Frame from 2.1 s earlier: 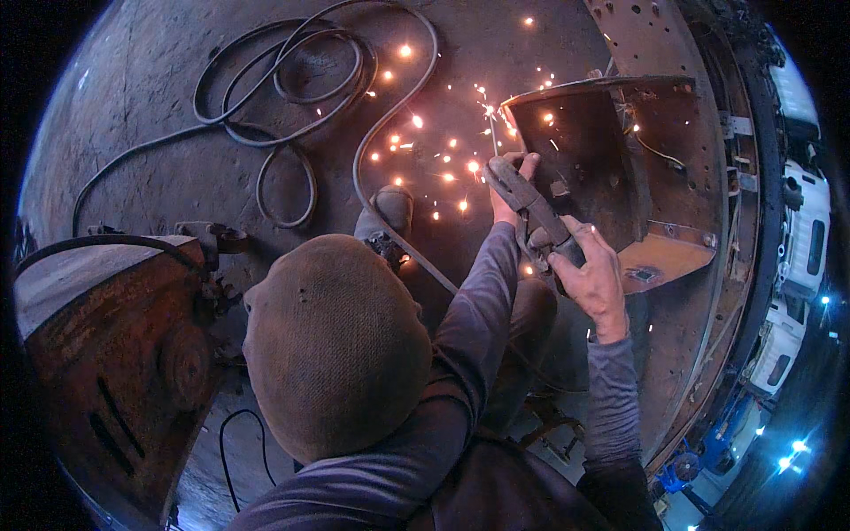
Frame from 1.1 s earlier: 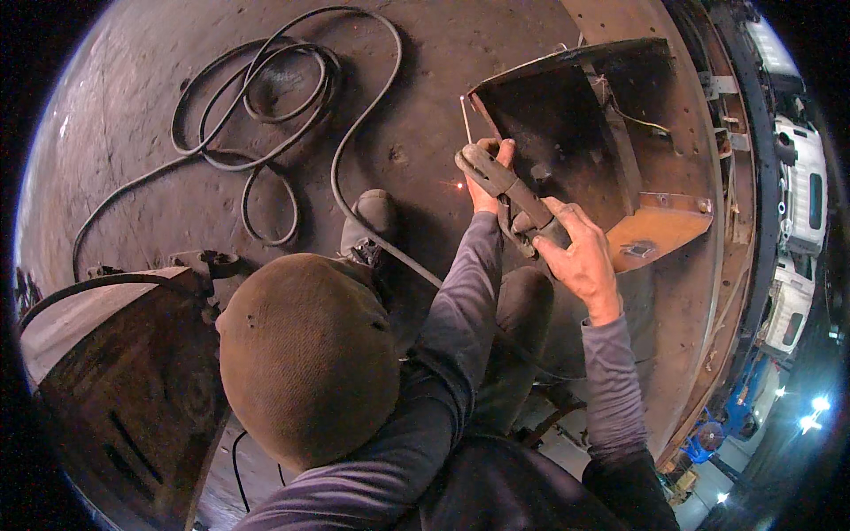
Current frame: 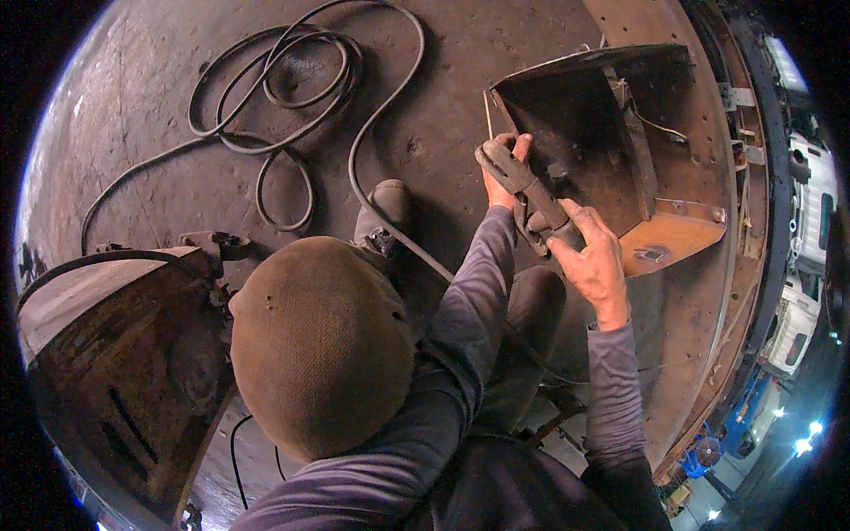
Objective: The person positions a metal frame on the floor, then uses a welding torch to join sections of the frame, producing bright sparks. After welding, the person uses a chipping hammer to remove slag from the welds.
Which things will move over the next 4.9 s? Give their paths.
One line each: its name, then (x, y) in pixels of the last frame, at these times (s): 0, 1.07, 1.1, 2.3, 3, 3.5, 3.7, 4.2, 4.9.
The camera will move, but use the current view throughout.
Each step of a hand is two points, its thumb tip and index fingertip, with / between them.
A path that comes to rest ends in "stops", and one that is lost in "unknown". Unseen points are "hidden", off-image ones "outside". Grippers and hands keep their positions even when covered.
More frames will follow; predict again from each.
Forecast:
welding electrode holder: (531, 194) (587, 251) (590, 254) (535, 193) (535, 194) (543, 203) stops
right hand: (559, 240)/(566, 199) (581, 230)/(580, 204) (585, 226)/(582, 202) (563, 234)/(567, 195) stops

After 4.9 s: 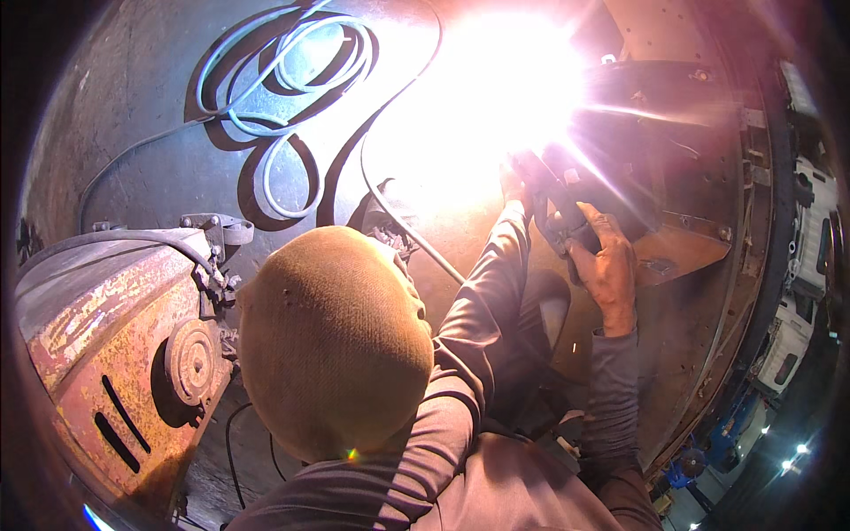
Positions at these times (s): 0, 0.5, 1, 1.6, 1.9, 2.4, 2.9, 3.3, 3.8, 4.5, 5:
welding electrode holder: (555, 202) (550, 198) (552, 197) (560, 200) (557, 191) (558, 190) (625, 226) (733, 356) (697, 421) (694, 450) (687, 444)
short thin metal rod: hidden hidden (533, 126) hidden hidden hidden (538, 154) (542, 182) (544, 183) (546, 184) (536, 173)
left hand: (544, 149)/(538, 153) (544, 146)/(538, 151) (547, 143)/(538, 150) (543, 150)/(537, 154) (544, 151)/(540, 154) (543, 154)/(541, 155) (539, 140)/(541, 143) (539, 135)/(537, 143) (539, 134)/(537, 146) (573, 230)/(573, 238) (571, 234)/(557, 240)
right hand: (577, 239)/(585, 203) (574, 243)/(581, 204) (577, 242)/(584, 204) (579, 236)/(586, 201) (576, 234)/(585, 201) (577, 234)/(587, 200) (614, 277)/(632, 235) (711, 385)/(738, 360) (700, 434)/(704, 415) (695, 446)/(701, 422) (682, 444)/(689, 421)

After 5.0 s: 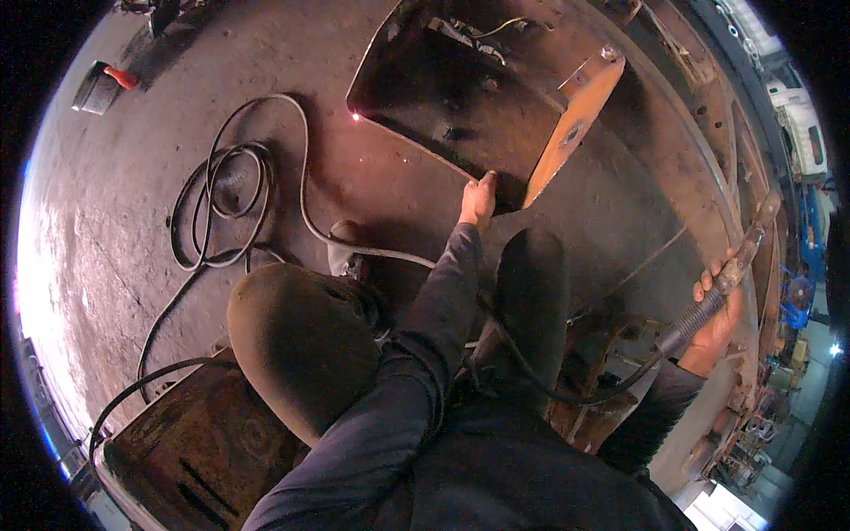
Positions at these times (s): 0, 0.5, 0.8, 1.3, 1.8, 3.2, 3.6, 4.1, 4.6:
welding electrode holder: (730, 272) (720, 266) (711, 280) (735, 256) (630, 226) (552, 185) stops
short thin metal rod: (425, 149) (419, 148) (415, 146) (401, 146) (421, 153) (398, 157) (417, 150) stops
left hand: (490, 171)/(489, 184) (487, 170)/(490, 179) (484, 169)/(489, 174) (472, 171)/(487, 175) (489, 173)/(508, 182) (467, 177)/(480, 184) (489, 177)/(499, 178) (493, 174)/(499, 189) (489, 167)/(499, 177)
right hand: (734, 276)/(727, 246) (730, 265)/(720, 236) (728, 270)/(716, 241) (741, 261)/(728, 239) (639, 211)/(626, 213) (533, 175)/(522, 168) (508, 187)/(520, 189) (521, 190)/(527, 203) (514, 191)/(521, 184)

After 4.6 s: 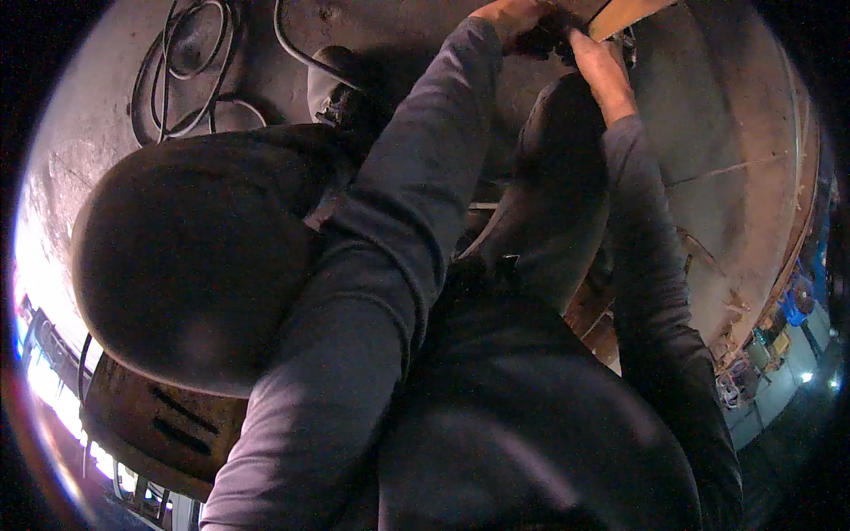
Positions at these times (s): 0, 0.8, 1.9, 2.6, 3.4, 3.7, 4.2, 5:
welding electrode holder: (624, 50) (624, 50) (624, 50) (624, 50) (624, 50) (620, 62) (613, 55) (717, 121)
right hand: (563, 38)/(572, 33) (610, 90)/(609, 74) (609, 31)/(600, 21) (626, 29)/(605, 10) (624, 84)/(628, 81) (586, 84)/(598, 81) (587, 71)/(607, 71) (655, 152)/(654, 147)

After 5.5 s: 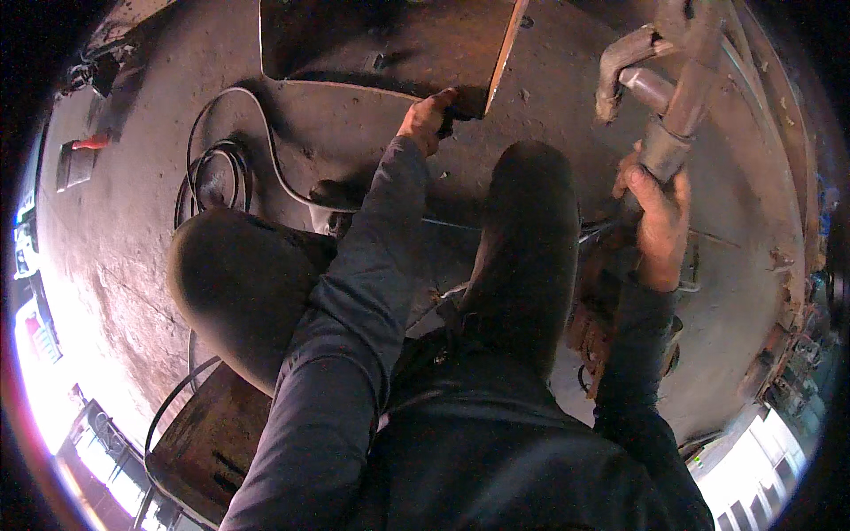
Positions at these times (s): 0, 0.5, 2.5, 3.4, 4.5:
welding electrode holder: (671, 119) (593, 205) (645, 136) (618, 134) (618, 134)
left hand: (454, 89)/(458, 102) (448, 90)/(451, 109) (476, 229)/(469, 228) (449, 214)/(445, 210) (458, 213)/(459, 212)
right hand: (630, 176)/(636, 156) (611, 276)/(633, 232) (638, 131)/(641, 128) (583, 169)/(589, 171) (609, 199)/(612, 195)

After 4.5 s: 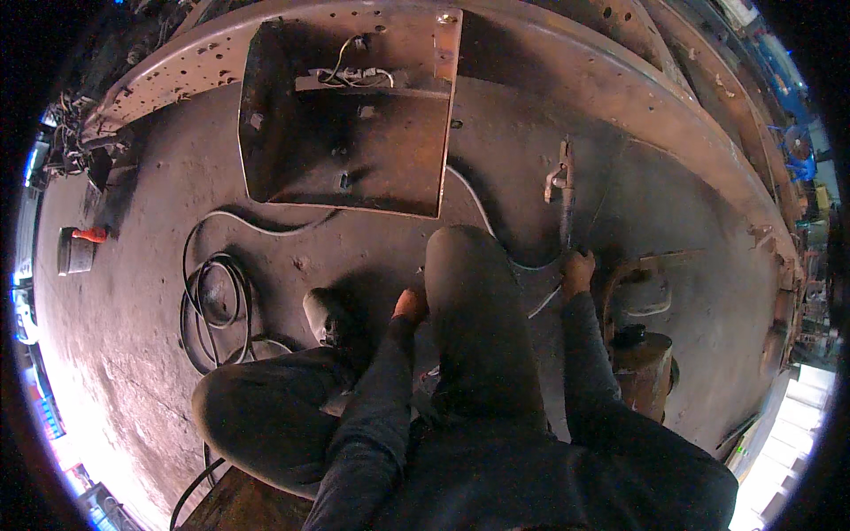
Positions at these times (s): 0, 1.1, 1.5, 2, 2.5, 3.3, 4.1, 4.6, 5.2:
long bent metal bar: (547, 300) (435, 138) (365, 178) (358, 174) (351, 216) (351, 216) (351, 216) (351, 216) (298, 218)
left hand: (431, 302)/(431, 301) (382, 283)/(384, 272) (385, 243)/(393, 231) (388, 239)/(374, 230) (257, 263)/(249, 226) (287, 390)/(286, 371) (334, 404)/(333, 385) (339, 319)/(334, 304) (331, 287)/(322, 275)
right hand: (565, 253)/(567, 248) (422, 163)/(425, 171) (339, 118)/(345, 111) (563, 45)/(577, 15) (557, 53)/(559, 17) (548, 52)/(547, 15) (560, 55)/(550, 15) (564, 52)/(556, 17) (559, 58)/(550, 29)

